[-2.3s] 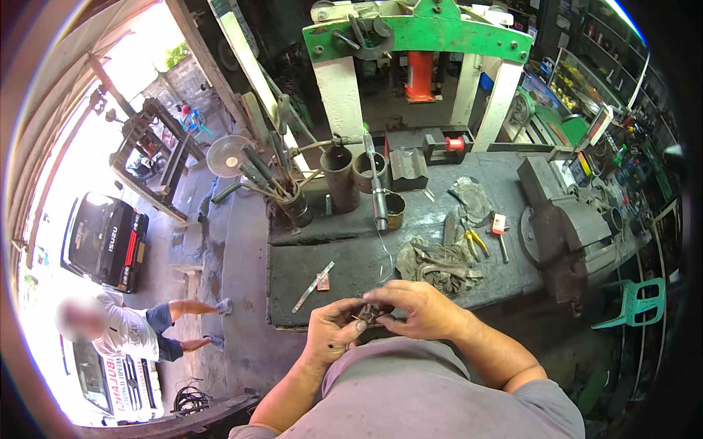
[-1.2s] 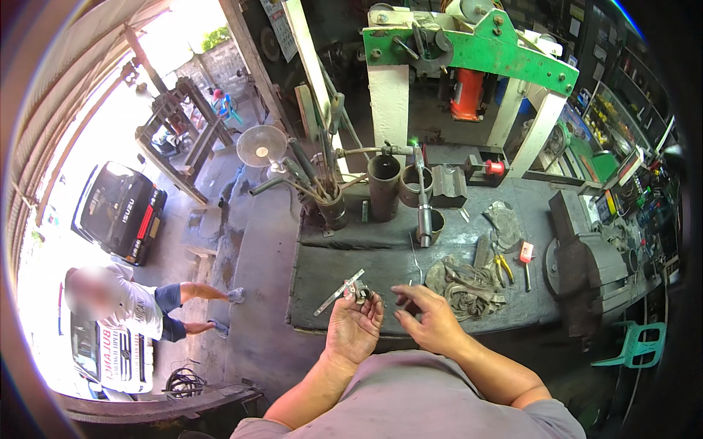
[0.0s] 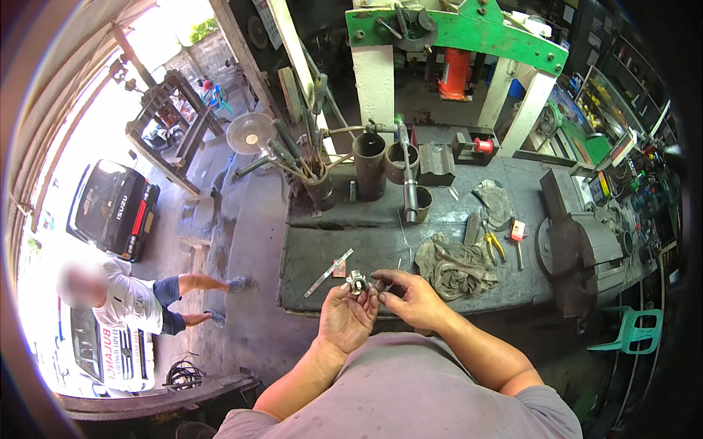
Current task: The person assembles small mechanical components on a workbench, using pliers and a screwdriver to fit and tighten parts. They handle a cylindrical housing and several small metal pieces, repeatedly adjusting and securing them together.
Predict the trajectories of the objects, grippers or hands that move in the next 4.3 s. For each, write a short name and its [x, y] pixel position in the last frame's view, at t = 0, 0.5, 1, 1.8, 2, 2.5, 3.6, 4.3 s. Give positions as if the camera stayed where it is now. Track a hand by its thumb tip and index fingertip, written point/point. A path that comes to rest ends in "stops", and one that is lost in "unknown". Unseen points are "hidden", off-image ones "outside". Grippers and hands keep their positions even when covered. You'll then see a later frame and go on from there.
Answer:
small metal brush holder: [358, 283] [366, 299] [356, 306] [363, 299] [367, 299] [365, 297] [317, 306] [312, 285]
copper-tipped soldering iron: [408, 176] [408, 176] [408, 176] [408, 176] [408, 176] [408, 176] [408, 176] [462, 201]
small thin stick: [376, 285] [423, 260] [423, 187] [378, 293] [381, 293] hidden hidden hidden
left hand: [345, 285]/[357, 282] [352, 300]/[362, 292] [356, 314]/[355, 294] [364, 305]/[358, 290] [371, 304]/[366, 291] [369, 302]/[362, 286] [319, 312]/[313, 298] [317, 288]/[313, 281]
right hand: [383, 297]/[375, 273] [420, 268]/[419, 250] [429, 205]/[431, 206] [398, 316]/[380, 294] [402, 316]/[386, 294] [418, 308]/[409, 281] [429, 201]/[411, 212] [494, 222]/[502, 212]

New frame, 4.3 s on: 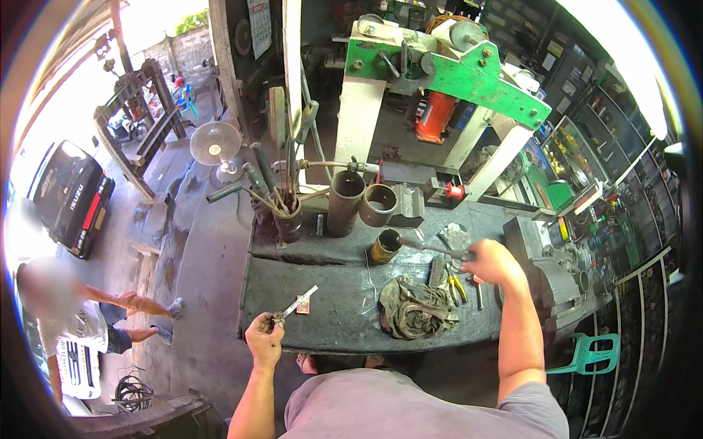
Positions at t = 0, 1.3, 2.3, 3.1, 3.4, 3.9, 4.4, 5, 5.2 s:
small metal brush holder: [275, 319] [289, 307] [301, 312] [347, 317] [348, 319] [351, 325] [350, 327] stops
copper-tipped soldering iron: [437, 249] [348, 294] [384, 299] [432, 330] [427, 332] [423, 332] [416, 332] stops
left hand: [280, 323]/[276, 315] [291, 307]/[289, 302] [304, 320]/[301, 309] [345, 325]/[344, 309] [346, 326]/[345, 309] [350, 331]/[352, 315] [350, 333]/[352, 317] stops
right hand: [464, 268]/[471, 259] [380, 304]/[380, 288] [433, 316]/[429, 291] [489, 356]/[482, 325] [485, 358]/[477, 326] [489, 345]/[481, 322] [486, 338]/[477, 320] stops

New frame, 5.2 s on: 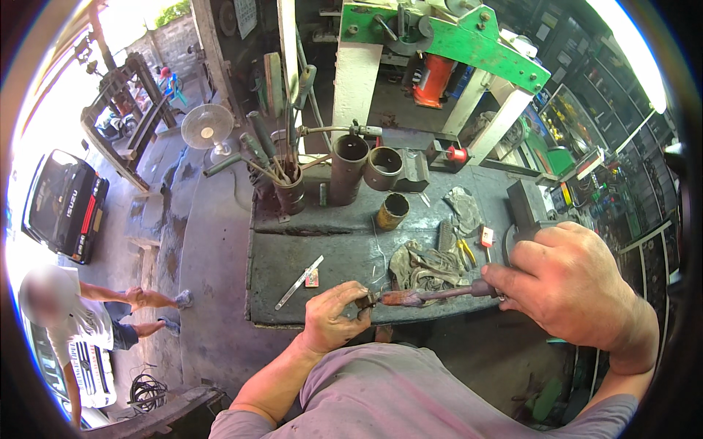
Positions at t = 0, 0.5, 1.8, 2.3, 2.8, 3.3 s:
small metal brush holder: [366, 300] [364, 297] [347, 284] [313, 301] [327, 300] [385, 290]
copper-tipped soldering iron: [444, 293] [476, 302] [456, 218] [391, 178] stops
left hand: [365, 307]/[364, 290] [363, 307]/[359, 288] [348, 295]/[342, 276] [316, 308]/[306, 292] [330, 308]/[323, 292] [388, 300]/[378, 281]
right hand: [513, 295]/[500, 276] [541, 329]/[537, 288] [467, 254]/[460, 256] [383, 193]/[373, 200] [452, 281]/[461, 273] [448, 290]/[452, 277]

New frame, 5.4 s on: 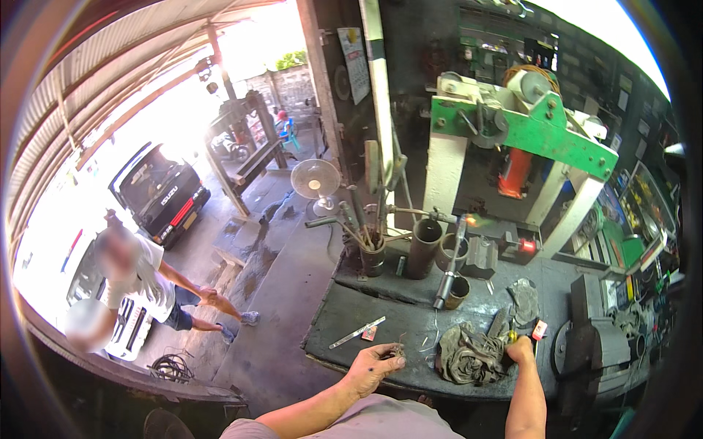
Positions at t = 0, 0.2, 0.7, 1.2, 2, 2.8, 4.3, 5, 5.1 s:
small metal brush holder: [392, 352] [388, 356] [398, 344] [404, 350] [411, 351] [393, 356] [300, 347] [386, 361] [404, 373]
yellow-handled pliers: [512, 337] [525, 331] [443, 367] [441, 369] [438, 375] [513, 329] hidden [512, 330] [512, 330]
left hand: [400, 361]/[401, 348] [394, 363]/[395, 350] [401, 355]/[401, 333] [402, 358]/[406, 340] [409, 357]/[414, 340] [402, 365]/[400, 348] [306, 351]/[302, 343] [391, 370]/[392, 357] [410, 382]/[411, 368]
right hand: [510, 346]/[516, 343] [520, 337]/[530, 334] [436, 385]/[445, 372] [432, 388]/[442, 374] [423, 389]/[427, 381] [503, 344]/[519, 331] [402, 211]/[404, 212] [438, 437]/[451, 421] [451, 432]/[463, 418]

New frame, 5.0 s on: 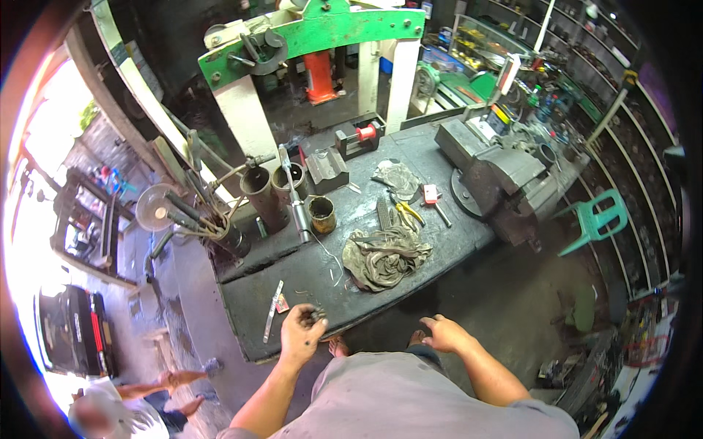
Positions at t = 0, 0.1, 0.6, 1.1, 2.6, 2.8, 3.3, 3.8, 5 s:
small metal brush holder: [312, 317] [337, 315] [371, 329] [419, 283] [602, 181] [598, 168] [591, 144] stops
short bent wire: hidden hidden hidden hidden [605, 176] [598, 162] hidden hidden [596, 138]
left hand: [323, 321]/[315, 310] [348, 318]/[338, 307] [384, 329]/[371, 320] [431, 290]/[427, 278] [587, 166]/[589, 145] [573, 153]/[576, 134] [581, 152]/[568, 135] [593, 149]/[590, 141] [594, 147]/[590, 143]
right hand: [422, 339]/[419, 318] [429, 327]/[427, 309] [370, 246]/[375, 236] [431, 259]/[425, 256] [605, 183]/[601, 179] [601, 169]/[596, 165] [593, 142]/[590, 144] [589, 137]/[588, 146] [596, 141]/[598, 135]

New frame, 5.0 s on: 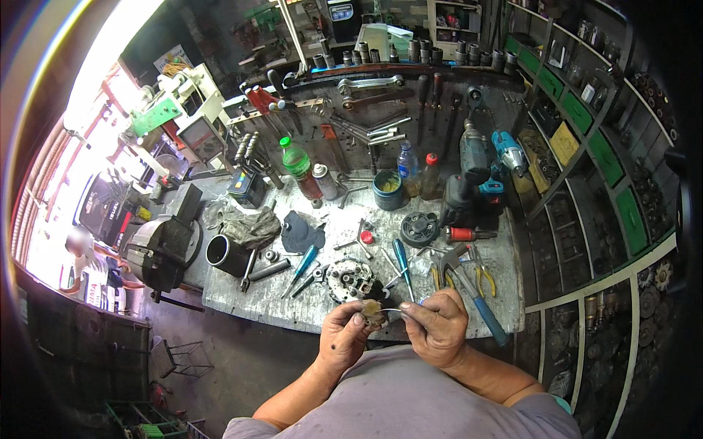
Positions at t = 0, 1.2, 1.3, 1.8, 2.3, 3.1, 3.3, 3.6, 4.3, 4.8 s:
small metal brush holder: [371, 315] [371, 337] [372, 343] [367, 342] [374, 349] [375, 342] [378, 339] [382, 337] [381, 335] [388, 338]
short bent wire: [392, 311] [385, 338] [386, 344] [381, 343] [384, 342] [388, 341] [391, 338] [395, 335] [395, 336] [401, 340]
left hand: [355, 320]/[361, 304] [375, 354]/[377, 336] [374, 358]/[378, 341] [362, 361]/[365, 334] [371, 365]/[380, 344] [381, 357]/[374, 339] [380, 349]/[374, 335] [382, 347]/[371, 334] [379, 348]/[371, 336] [382, 350]/[376, 338]
right hand: [402, 317]/[402, 307] [404, 351]/[390, 338] [403, 356]/[390, 342] [396, 351]/[384, 340] [408, 362]/[394, 355] [402, 349]/[391, 342] [401, 342]/[390, 336] [404, 341]/[396, 333] [404, 342]/[402, 332] [404, 345]/[407, 340]

